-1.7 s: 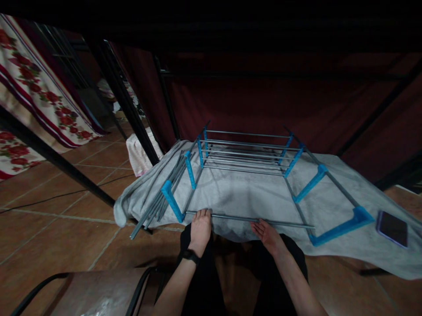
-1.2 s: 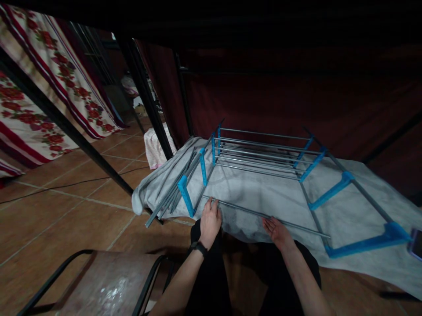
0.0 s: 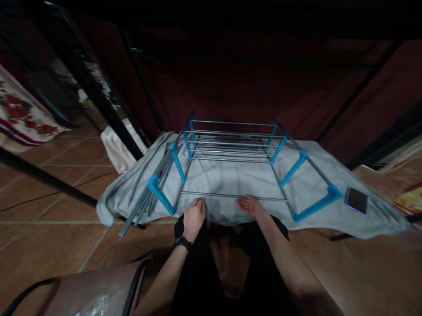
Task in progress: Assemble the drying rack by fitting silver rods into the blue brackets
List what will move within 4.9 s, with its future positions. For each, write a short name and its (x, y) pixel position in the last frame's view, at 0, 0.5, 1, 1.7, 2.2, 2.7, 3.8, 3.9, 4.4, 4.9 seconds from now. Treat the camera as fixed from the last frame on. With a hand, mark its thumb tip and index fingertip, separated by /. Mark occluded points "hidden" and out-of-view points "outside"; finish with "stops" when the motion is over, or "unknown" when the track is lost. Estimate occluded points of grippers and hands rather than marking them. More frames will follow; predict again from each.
silver metal rod: hidden hidden hidden (151, 181) (152, 180) (134, 165) (233, 210) (233, 209) (235, 204) (235, 199)
left hand: (203, 205)/(205, 201) (130, 219)/(131, 216) (133, 217)/(134, 217) (149, 204)/(147, 204) (144, 203)/(147, 206) (129, 215)/(138, 216) (187, 225)/(187, 221) (189, 220)/(190, 217) (196, 207)/(199, 204) (204, 203)/(206, 200)
right hand: (245, 197)/(240, 198) (244, 198)/(239, 201) (243, 198)/(239, 201) (243, 199)/(239, 202) (243, 199)/(239, 202) (243, 199)/(239, 202) (261, 204)/(258, 203) (262, 205)/(260, 204) (259, 203)/(258, 202) (256, 197)/(255, 197)

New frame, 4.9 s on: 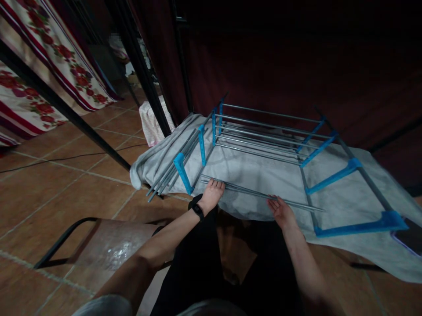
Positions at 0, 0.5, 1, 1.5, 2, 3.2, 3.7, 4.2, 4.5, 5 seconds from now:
left hand: (220, 189)/(223, 187) (221, 189)/(222, 187) (221, 190)/(222, 190) (219, 191)/(220, 191) (218, 196)/(223, 190) (215, 210)/(221, 206) (222, 204)/(230, 200) (215, 202)/(221, 196) (196, 199)/(200, 197) (181, 184)/(177, 175)
right hand: (276, 198)/(275, 198) (271, 198)/(271, 198) (263, 197)/(264, 197) (256, 196)/(257, 197) (254, 199)/(256, 199) (255, 196)/(259, 199) (259, 194)/(261, 197) unknown

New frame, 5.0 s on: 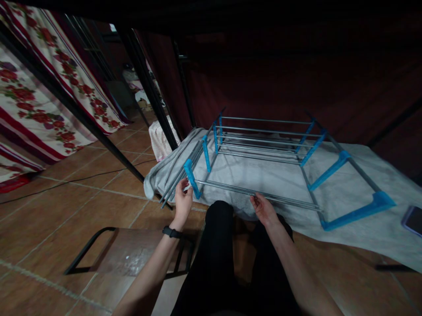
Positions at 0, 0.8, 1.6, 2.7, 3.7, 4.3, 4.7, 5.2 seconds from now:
silver metal rod: (255, 195) (257, 196) (257, 191) (258, 191) (272, 190) (272, 190) (271, 188) (268, 189)
left hand: (191, 187)/(187, 180) (192, 186)/(191, 178) (192, 176)/(187, 166) (194, 175)/(190, 166) (189, 180)/(192, 165) stops
right hand: (256, 194)/(259, 195) (259, 197)/(262, 197) (260, 192)/(264, 193) (260, 192)/(263, 192) (266, 188)/(267, 189) stops

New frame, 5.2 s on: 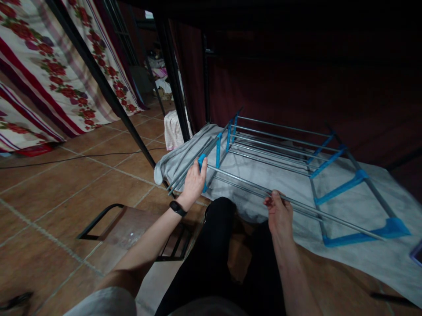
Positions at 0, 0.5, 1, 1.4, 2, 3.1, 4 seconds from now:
left hand: (199, 174)/(205, 159) (200, 173)/(205, 159) (201, 174)/(206, 160) (204, 177)/(207, 161) (244, 192)/(256, 183) (253, 190)/(268, 183) (345, 230)/(356, 217)
right hand: (275, 192)/(275, 193) (286, 192)/(279, 193) (286, 191)/(279, 192) (285, 192)/(279, 193) (283, 193)/(277, 192) (334, 209)/(328, 208) (332, 212)/(327, 213)

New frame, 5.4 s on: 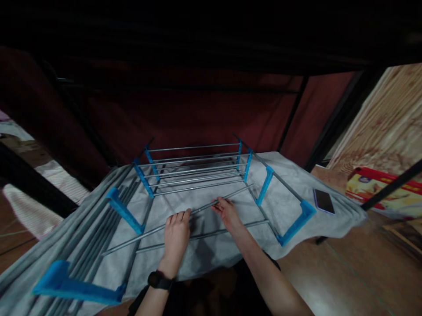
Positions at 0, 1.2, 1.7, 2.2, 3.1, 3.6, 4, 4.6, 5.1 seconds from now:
silver metal rod: (195, 212) (202, 214) (205, 214) stops
left hand: (183, 224)/(190, 211) (198, 220)/(203, 213) (201, 220)/(204, 215) (199, 223)/(203, 219) stops
right hand: (219, 199)/(219, 202) (221, 208)/(220, 209) (211, 217)/(207, 213) (212, 219)/(207, 219) stops

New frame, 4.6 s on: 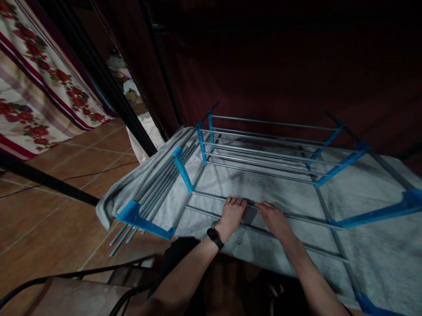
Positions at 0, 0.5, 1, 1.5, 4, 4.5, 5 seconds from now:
silver metal rod: (253, 206) (253, 205) (251, 204) (258, 206) (259, 206) (264, 206) hidden
left hand: (242, 207)/(247, 205) (243, 207)/(247, 204) (239, 204)/(241, 201) (178, 180)/(188, 179) (327, 229)/(327, 224) (333, 228)/(328, 228) unknown
right hand: (259, 211)/(252, 207) (259, 210)/(253, 206) (259, 209)/(253, 205) (254, 208)/(251, 205) (248, 204)/(246, 207) (261, 231)/(259, 214) (342, 230)/(335, 228)

